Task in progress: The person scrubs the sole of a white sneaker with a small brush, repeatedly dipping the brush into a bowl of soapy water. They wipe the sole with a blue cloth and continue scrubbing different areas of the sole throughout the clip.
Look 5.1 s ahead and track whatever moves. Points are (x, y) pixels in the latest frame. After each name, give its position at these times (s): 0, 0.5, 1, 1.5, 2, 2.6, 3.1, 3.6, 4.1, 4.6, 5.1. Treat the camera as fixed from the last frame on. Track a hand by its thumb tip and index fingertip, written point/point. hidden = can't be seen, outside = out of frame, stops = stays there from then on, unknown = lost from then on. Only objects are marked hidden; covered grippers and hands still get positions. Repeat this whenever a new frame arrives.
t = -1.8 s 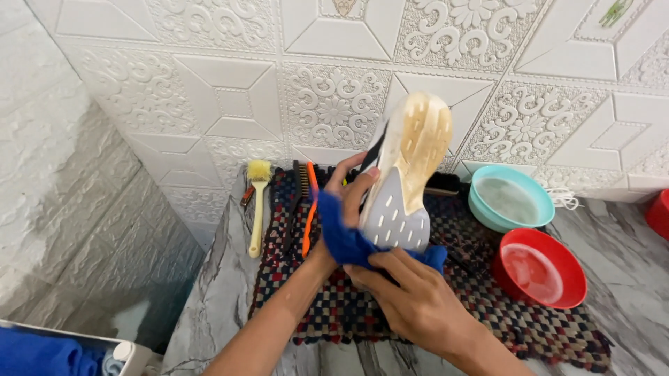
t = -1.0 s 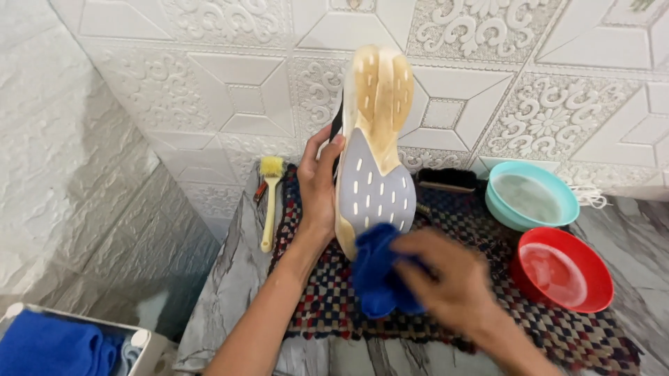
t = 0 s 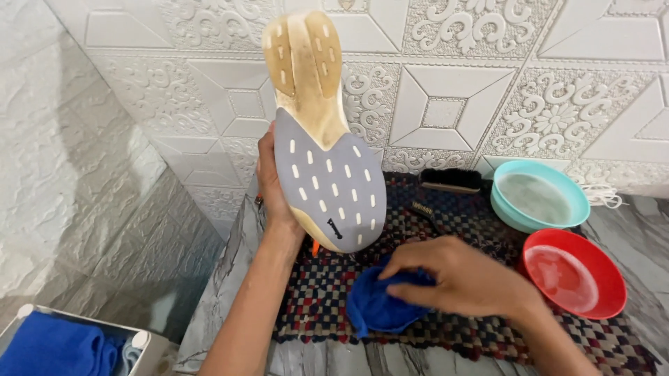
white sneaker with black stripes: (324, 141) (348, 150) (399, 195) (401, 199) (362, 166) (414, 172) (422, 197) (419, 202) (412, 200) (413, 213) (412, 216)
blue cloth: (385, 299) (393, 293) (396, 308) stops
small black-handled brush: (431, 219) (431, 219) (462, 182) (486, 154) (472, 189) (499, 198) (497, 208) (508, 200) (517, 178) (574, 183) (592, 198)
left hand: (276, 133)/(291, 131) (302, 135)/(318, 123) (364, 169)/(372, 160) (364, 169)/(375, 157) (326, 154)/(336, 155) (367, 179)/(388, 138) (381, 189)/(390, 159) (383, 194)/(392, 147) (387, 231)/(390, 158) (391, 228)/(406, 174) (393, 216)/(400, 186)
right hand: (388, 291)/(379, 280) (412, 260)/(406, 255) (440, 243)/(454, 241) (489, 174)/(492, 165) (416, 212)/(433, 204) (402, 249)/(452, 219) (433, 233)/(476, 211) (442, 228)/(478, 206) (505, 180)/(514, 167) (582, 185)/(576, 178) (596, 206)/(594, 195)

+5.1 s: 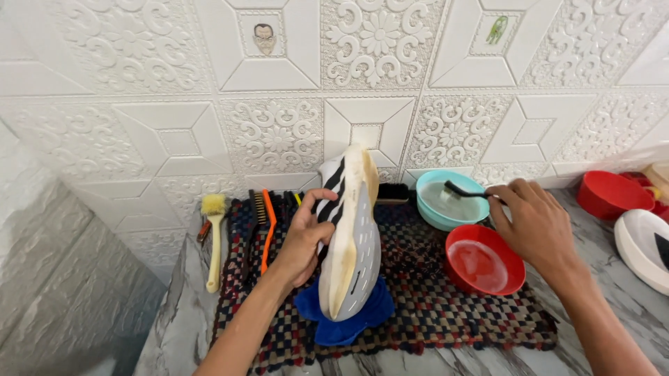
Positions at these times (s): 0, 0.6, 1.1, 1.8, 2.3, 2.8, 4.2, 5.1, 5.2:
white sneaker with black stripes: (350, 230) (352, 221) (347, 224) (343, 222) (341, 225) (342, 222) (344, 219) (339, 214) (340, 213)
small black-handled brush: (476, 194) (497, 253) (414, 265) (350, 277) (359, 236) (327, 301) (491, 253) (350, 241) (329, 296)
left hand: (333, 232)/(336, 204) (326, 237)/(330, 212) (334, 203)/(333, 213) (339, 206)/(334, 223) (337, 207)/(335, 219) (337, 205)/(327, 228) (337, 203)/(323, 226) (334, 202)/(328, 218) (335, 205)/(328, 224)
right hand: (493, 201)/(491, 192) (526, 275)/(516, 252) (417, 275)/(425, 259) (341, 278)/(398, 271) (348, 251)/(366, 226) (320, 305)/(352, 283) (510, 274)/(494, 248) (348, 237)/(345, 239) (347, 281)/(332, 296)

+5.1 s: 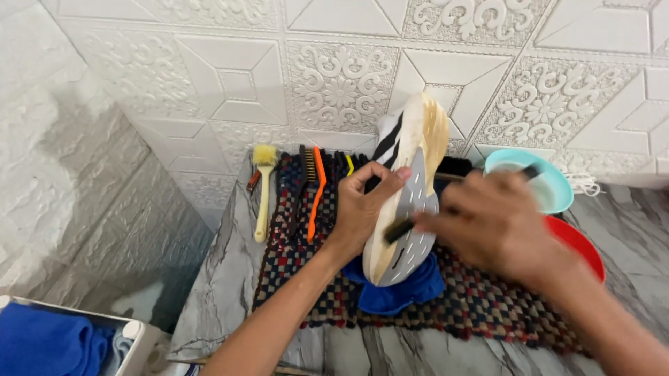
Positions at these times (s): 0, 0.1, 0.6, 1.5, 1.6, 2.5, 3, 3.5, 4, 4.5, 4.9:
small black-handled brush: (418, 219) (387, 273) (432, 224) (538, 190) (551, 182) (471, 259) (414, 247) (383, 280) (423, 218) (385, 276) (408, 259)
left hand: (404, 174)/(394, 190) (406, 177)/(394, 197) (409, 178)/(395, 195) (409, 179)/(388, 201) (407, 179)/(386, 202) (411, 177)/(393, 197) stops
right hand: (416, 214)/(413, 216) (410, 261)/(390, 274) (418, 228)/(427, 218) (553, 197)/(547, 183) (566, 195)/(564, 180) (465, 272)/(480, 256) (405, 256)/(470, 256) (378, 279)/(416, 274) (404, 220)/(443, 208) (381, 272)/(411, 262) (404, 271)/(448, 262)

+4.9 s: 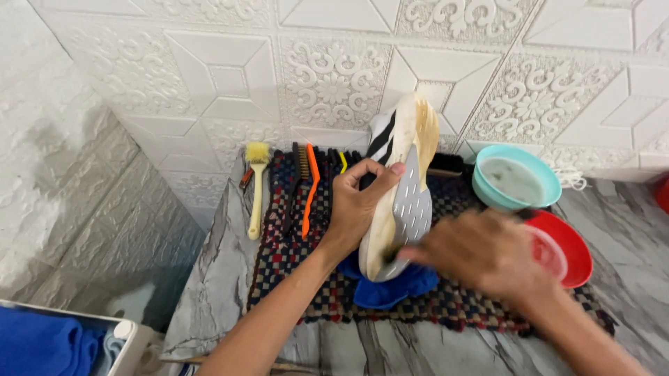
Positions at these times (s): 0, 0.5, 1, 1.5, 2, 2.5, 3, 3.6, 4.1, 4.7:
small black-handled brush: (402, 251) (385, 290) (535, 167) (586, 193) (565, 247) (408, 269) (381, 281) (407, 255) (383, 293) (377, 293)
left hand: (400, 167)/(387, 190) (403, 168)/(382, 193) (404, 170)/(376, 194) stops
right hand: (398, 262)/(442, 252) (382, 293)/(418, 284) (548, 177)/(547, 160) (604, 204)/(602, 184) (591, 270)/(587, 246) (410, 258)/(410, 268) (402, 286)/(390, 283) (402, 247)/(404, 250) (397, 292)/(400, 294) (397, 297)/(390, 295)

